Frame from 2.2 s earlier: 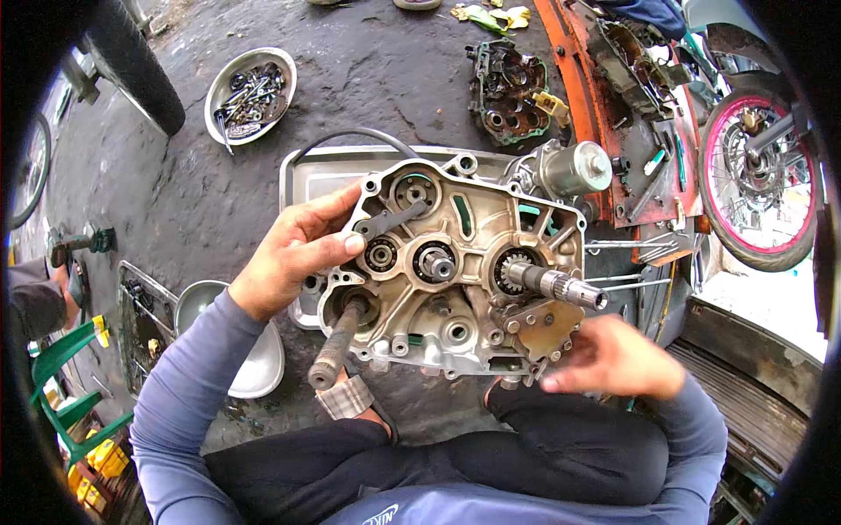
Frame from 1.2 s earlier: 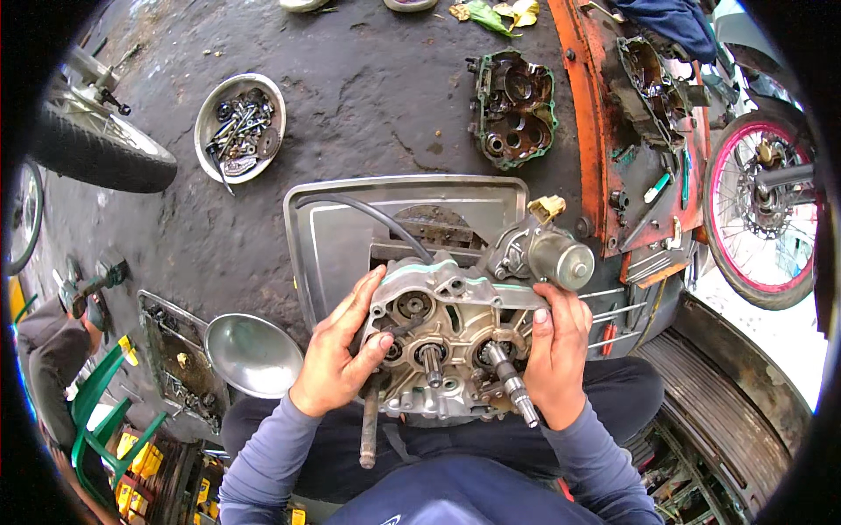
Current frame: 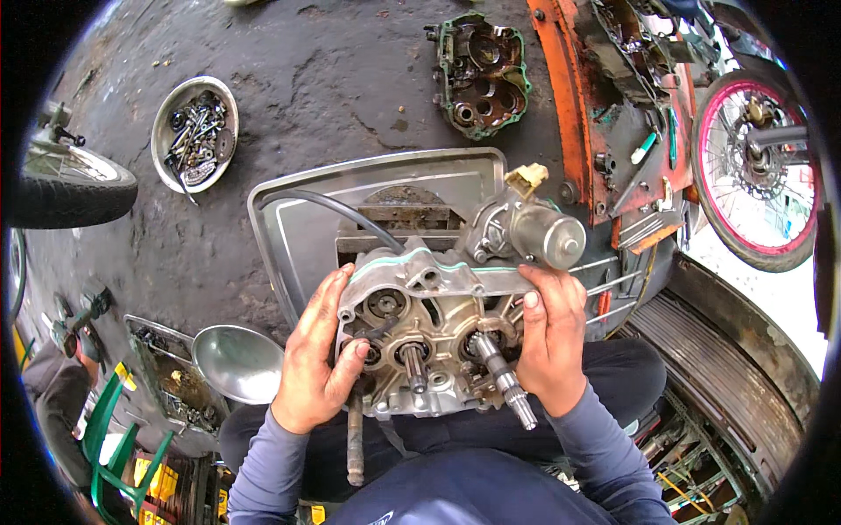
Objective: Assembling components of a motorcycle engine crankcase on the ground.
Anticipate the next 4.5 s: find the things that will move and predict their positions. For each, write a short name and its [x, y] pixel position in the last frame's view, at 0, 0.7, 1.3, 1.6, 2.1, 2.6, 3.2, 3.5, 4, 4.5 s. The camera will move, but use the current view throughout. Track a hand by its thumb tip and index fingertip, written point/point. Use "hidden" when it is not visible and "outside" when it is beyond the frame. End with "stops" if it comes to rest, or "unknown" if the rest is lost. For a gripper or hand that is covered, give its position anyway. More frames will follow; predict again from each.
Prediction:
left hand: [364, 343]/[344, 271] [356, 318]/[345, 265] unknown
right hand: [531, 296]/[527, 270] [534, 303]/[540, 276] [554, 352]/[556, 342] [504, 391]/[533, 354] [482, 399]/[506, 348] [482, 401]/[509, 351] [529, 263]/[524, 273] [531, 251]/[527, 280] [524, 254]/[525, 284] [530, 255]/[521, 276]

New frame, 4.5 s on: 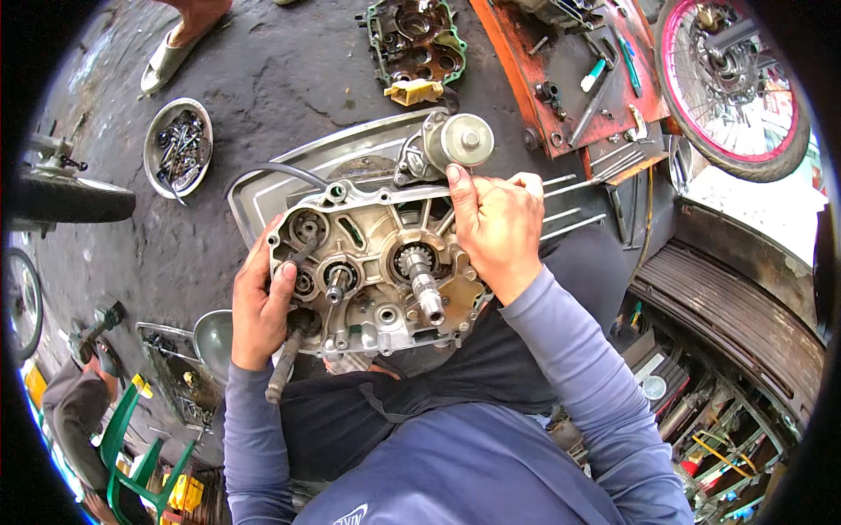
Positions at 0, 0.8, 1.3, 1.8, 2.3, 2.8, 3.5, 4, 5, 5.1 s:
left hand: [292, 264]/[288, 223] [296, 268]/[288, 222] [299, 268]/[289, 219] [302, 268]/[291, 219] [307, 264]/[292, 216] [315, 253]/[296, 210] [315, 253]/[298, 212] [309, 258]/[294, 216] [344, 285]/[297, 206] [341, 283]/[291, 207]
right hand: [454, 173]/[464, 205] [449, 331]/[440, 288] [427, 351]/[435, 297] [432, 350]/[440, 293] [416, 330]/[439, 274] [423, 304]/[452, 264] [601, 272]/[559, 308] [630, 250]/[567, 310] [362, 54]/[353, 125] [363, 58]/[360, 136]

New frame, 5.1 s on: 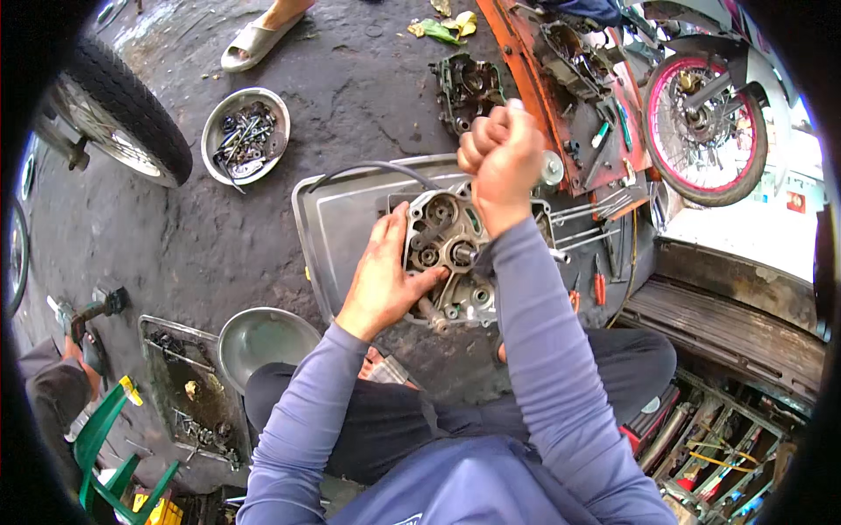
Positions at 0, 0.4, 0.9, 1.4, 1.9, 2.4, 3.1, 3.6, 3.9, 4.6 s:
left hand: [438, 271]/[401, 200] [440, 275]/[400, 208] [437, 274]/[404, 203] [436, 275]/[401, 204] [436, 278]/[408, 211] [427, 272]/[405, 211] [431, 252]/[414, 207] [440, 249]/[418, 205] [425, 260]/[411, 204] [409, 258]/[404, 218]
right hand: [523, 102]/[512, 149] [438, 193]/[471, 208] [477, 274]/[476, 261] [633, 61]/[615, 123] [496, 142]/[519, 184] [613, 368]/[612, 332] [609, 394]/[615, 361] [543, 374]/[552, 363] [593, 335]/[610, 312] [493, 325]/[498, 300]

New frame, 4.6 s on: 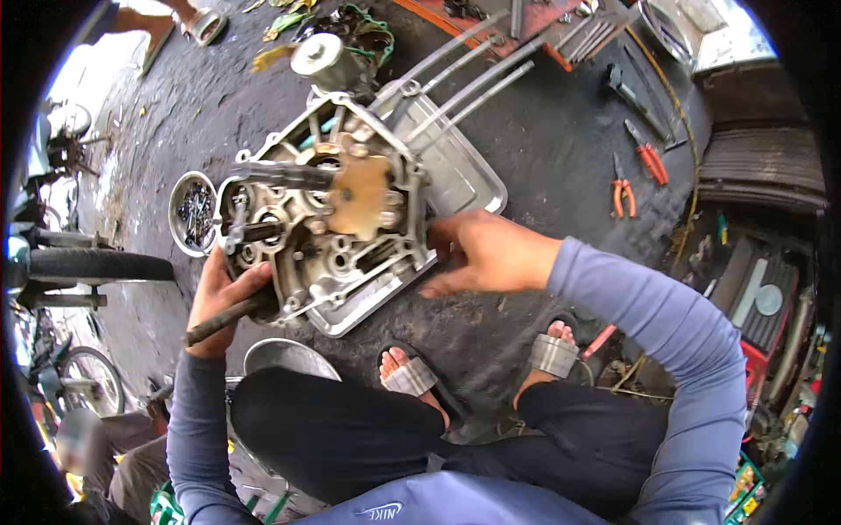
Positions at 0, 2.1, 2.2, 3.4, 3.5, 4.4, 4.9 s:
silver engine crankcase with shafts and starter motor: [322, 217] [304, 192] [304, 194] [336, 217] [345, 211] [283, 226] [284, 224]
left hand: [267, 264]/[260, 227] [363, 275]/[404, 245] [360, 273]/[401, 246] [299, 282]/[260, 225] [299, 284]/[261, 229] [298, 284]/[254, 220] [298, 283]/[257, 220]
right hand: [431, 289]/[446, 248] [577, 250]/[555, 203] [537, 208]/[514, 160] [330, 240]/[449, 133] [343, 259]/[443, 173] [319, 217]/[282, 189] [310, 217]/[283, 185]

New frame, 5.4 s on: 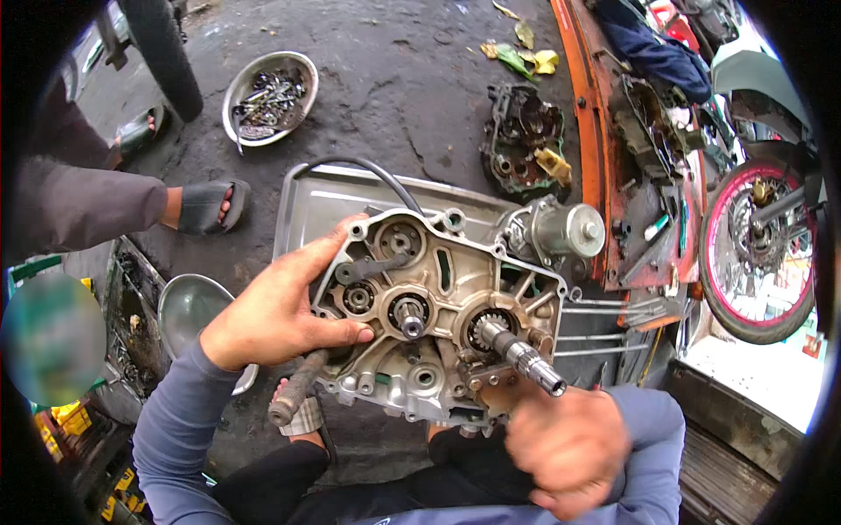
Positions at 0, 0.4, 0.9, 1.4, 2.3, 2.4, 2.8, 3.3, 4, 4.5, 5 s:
silver engine crankcase with shafts and starter motor: [440, 322] [438, 320] [428, 316] [438, 318] [441, 309] [439, 311] [451, 306] [434, 304] [413, 289] [422, 307] [432, 324]
left hand: [367, 337]/[366, 221] [366, 334]/[363, 223] [365, 330]/[368, 221] [372, 337]/[379, 232] [374, 311]/[381, 214] [381, 309]/[382, 203] [404, 296]/[398, 207] [372, 297]/[389, 229] [362, 263]/[372, 203] [310, 278]/[304, 196] [344, 295]/[327, 209]
right hand: [542, 491]/[555, 474] [523, 485]/[543, 485] [592, 493]/[623, 464] [591, 279]/[644, 290] outside outside/[572, 510] [438, 486]/[467, 495] [674, 502]/[656, 507] [679, 429]/[682, 442] [537, 334]/[540, 298] [544, 342]/[544, 316]

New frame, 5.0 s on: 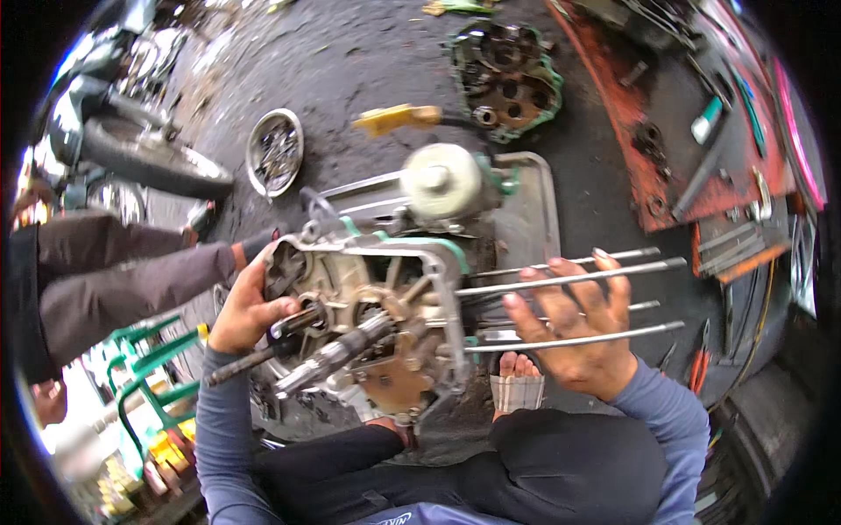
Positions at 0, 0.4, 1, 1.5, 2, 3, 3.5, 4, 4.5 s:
silver engine crankcase with shafts and starter motor: [368, 322] [376, 314] [384, 313] [375, 316] [387, 295] [384, 289] [387, 272] [381, 299] [375, 293]
left hand: [301, 307]/[297, 242] [316, 313]/[313, 237] [322, 315]/[314, 235] [321, 308]/[313, 232] [331, 282]/[325, 229] [321, 270]/[324, 232] [311, 265]/[318, 232] [283, 276]/[290, 229] [293, 269]/[302, 235]
right hand: [531, 326]/[513, 296] [526, 315]/[556, 283] [532, 312]/[567, 281] [579, 428]/[598, 414] [295, 523]/outside [338, 507]/[380, 510] [352, 492]/[381, 479] [429, 388]/[449, 305] [425, 361]/[470, 285]

